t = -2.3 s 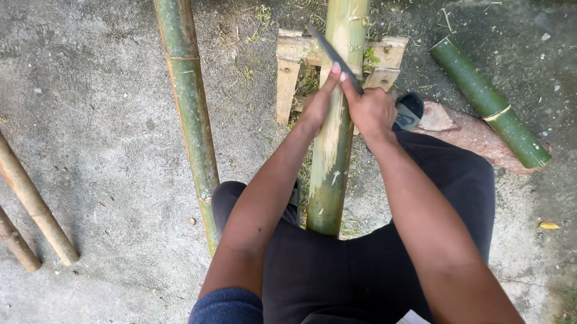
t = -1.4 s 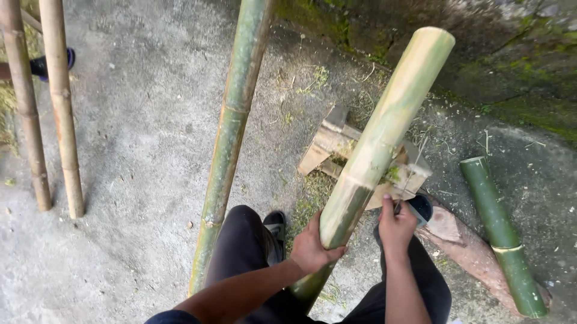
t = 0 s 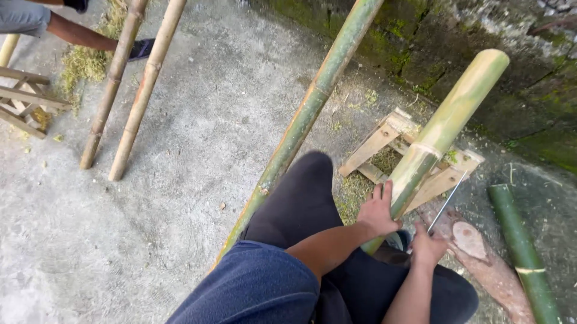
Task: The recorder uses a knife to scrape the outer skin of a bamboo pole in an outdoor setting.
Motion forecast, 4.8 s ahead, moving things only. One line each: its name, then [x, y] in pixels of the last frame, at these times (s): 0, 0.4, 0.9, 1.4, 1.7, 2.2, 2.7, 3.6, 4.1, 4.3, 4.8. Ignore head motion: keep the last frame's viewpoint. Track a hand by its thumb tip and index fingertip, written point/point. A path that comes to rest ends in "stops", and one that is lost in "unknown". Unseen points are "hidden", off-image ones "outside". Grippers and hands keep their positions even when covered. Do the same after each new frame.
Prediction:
partly scraped bamboo pole: [427, 151] [427, 153] [439, 152] [422, 154] [435, 157] [443, 155] [441, 160] [437, 161] [439, 158] [439, 157] [433, 160]
long steel knife: [441, 213] [444, 199] [453, 209] [459, 210] [445, 205] [417, 224] [415, 226] [413, 222] [412, 220] [415, 213] [425, 200]
left hand: [399, 225]/[386, 179] [398, 228]/[384, 182] [417, 215]/[391, 180] [395, 176]/[385, 178] [388, 212]/[368, 215] [410, 228]/[390, 189] [403, 224]/[393, 190] [404, 223]/[390, 190] [407, 219]/[394, 187] [410, 210]/[398, 188] [414, 199]/[403, 193]
right hand: [418, 221]/[422, 222] [421, 213]/[424, 218] [433, 216]/[434, 224] [434, 217]/[431, 220] [430, 216]/[429, 235] [412, 228]/[427, 246] [406, 232]/[431, 248] [406, 226]/[430, 243] [406, 224]/[431, 243] [408, 217]/[431, 237] [415, 205]/[440, 227]

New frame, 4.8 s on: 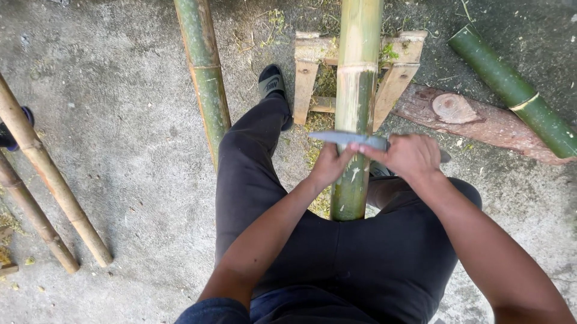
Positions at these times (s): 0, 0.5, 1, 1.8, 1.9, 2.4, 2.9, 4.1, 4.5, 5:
long steel knife: [368, 141] [365, 174] [364, 171] [364, 167] [363, 162] [362, 136] [362, 112] [373, 170] [369, 169] [369, 166]
left hand: [357, 145]/[347, 136] [356, 179]/[329, 148] [356, 177]/[331, 146] [355, 170]/[337, 139] [354, 165]/[337, 139] [349, 137]/[346, 131] [349, 114]/[341, 110] [361, 172]/[330, 134] stops
right hand: [359, 156]/[396, 160] [358, 186]/[393, 185] [358, 184]/[393, 182] [357, 178]/[391, 180] [356, 175]/[393, 177] [354, 147]/[390, 151] [354, 125]/[393, 130] [365, 183]/[400, 185] [365, 181]/[397, 180] [363, 179]/[396, 178]

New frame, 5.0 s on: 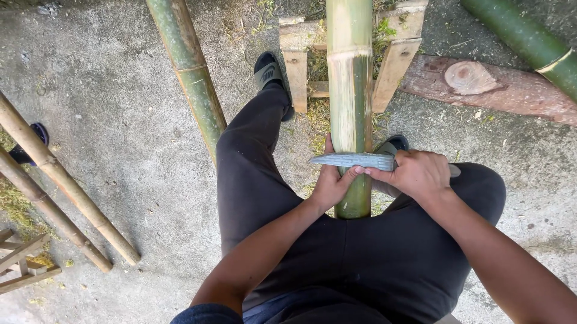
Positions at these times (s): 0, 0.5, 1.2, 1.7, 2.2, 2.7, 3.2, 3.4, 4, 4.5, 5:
partly scraped bamboo pole: [350, 79] [348, 76] [347, 78] [351, 99] [351, 96] [349, 80] [348, 81] [349, 80] [352, 73] [351, 69] [351, 68]
long steel knife: [373, 161] [366, 122] [364, 116] [361, 78] [358, 64] [372, 164] [372, 150] [369, 134] [372, 107] [370, 87] [370, 88]
left hand: [363, 167]/[329, 133] [353, 123]/[344, 119] [349, 119]/[340, 112] [345, 82]/[340, 93] [349, 63]/[340, 88] [353, 168]/[328, 138] [348, 149]/[337, 142] [349, 132]/[342, 128] [348, 108]/[337, 103] [347, 84]/[334, 91] [347, 89]/[342, 89]
right hand: [367, 175]/[403, 170] [357, 135]/[398, 138] [355, 130]/[394, 129] [353, 98]/[396, 106] [356, 76]/[376, 106] [365, 177]/[402, 175] [363, 162]/[402, 160] [360, 149]/[400, 149] [363, 123]/[409, 127] [359, 103]/[406, 110] [360, 104]/[405, 107]

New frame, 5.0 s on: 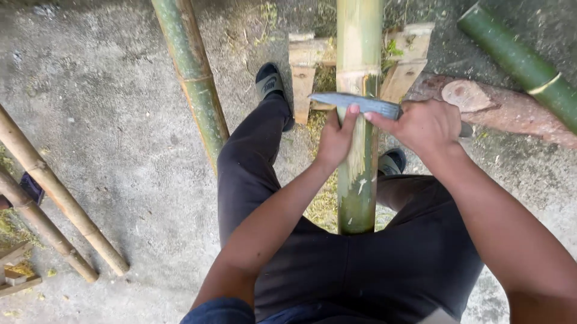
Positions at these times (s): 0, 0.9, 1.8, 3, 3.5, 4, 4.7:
long steel knife: [376, 107] [378, 107] [376, 129] [372, 73] [372, 158] [371, 163] [367, 139]
left hand: [354, 106]/[347, 105] [357, 106]/[350, 106] [355, 127]/[348, 122] [358, 72]/[347, 91] [357, 158]/[352, 150] [354, 168]/[356, 164] [352, 142]/[349, 143]
right hand: [367, 122]/[409, 127] [371, 123]/[411, 132] [368, 144]/[409, 147] [371, 92]/[403, 116] [365, 170]/[404, 170] [363, 184]/[403, 176] [363, 158]/[407, 160]

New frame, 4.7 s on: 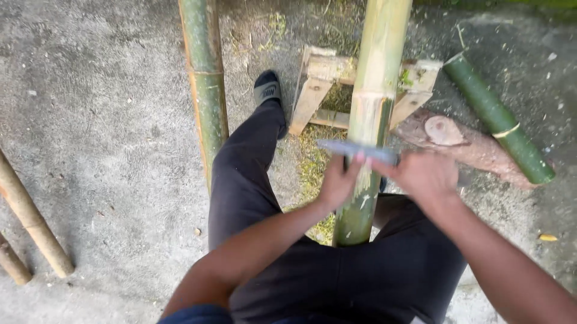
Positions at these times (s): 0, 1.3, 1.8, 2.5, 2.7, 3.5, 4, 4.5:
partly scraped bamboo pole: [371, 108] [371, 103] [367, 119] [382, 105] [373, 102] [372, 103] [363, 90] [346, 113]
long steel knife: [376, 154] [378, 119] [372, 154] [476, 123] [444, 134] [436, 139] [451, 120] [466, 170]
left hand: [362, 155]/[355, 155] [359, 121]/[351, 123] [351, 152]/[352, 148] [400, 167]/[360, 129] [382, 165]/[355, 137] [384, 167]/[351, 150] [382, 160]/[355, 144] [360, 147]/[338, 129]
right hand: [371, 171]/[411, 179] [369, 133]/[416, 141] [363, 168]/[406, 171] [455, 136]/[438, 162] [427, 153]/[425, 168] [430, 161]/[428, 175] [436, 139]/[438, 160] [436, 179]/[438, 190]

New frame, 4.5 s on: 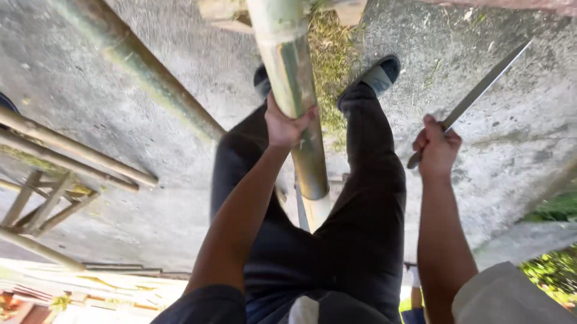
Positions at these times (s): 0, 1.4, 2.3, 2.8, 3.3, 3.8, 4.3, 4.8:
partly scraped bamboo pole: [288, 67] [288, 66] [312, 81] [324, 77] [331, 60] [339, 60] [331, 94] [322, 129]
long steel knife: [469, 101] [388, 68] [376, 98] [357, 121] [387, 100] [394, 129] [383, 112] [364, 107]
left hand: [314, 111]/[287, 89] [327, 152]/[280, 127] [347, 152]/[306, 134] [347, 190]/[314, 127] [350, 174]/[324, 136] [336, 172]/[324, 133] [327, 170]/[319, 143] [329, 173]/[311, 136]
right hand: [427, 119]/[429, 134] [359, 99]/[364, 119] [384, 123]/[376, 143] [345, 148]/[370, 149] [354, 130]/[364, 138] [349, 153]/[363, 151] [344, 133]/[352, 137] [341, 133]/[351, 131]

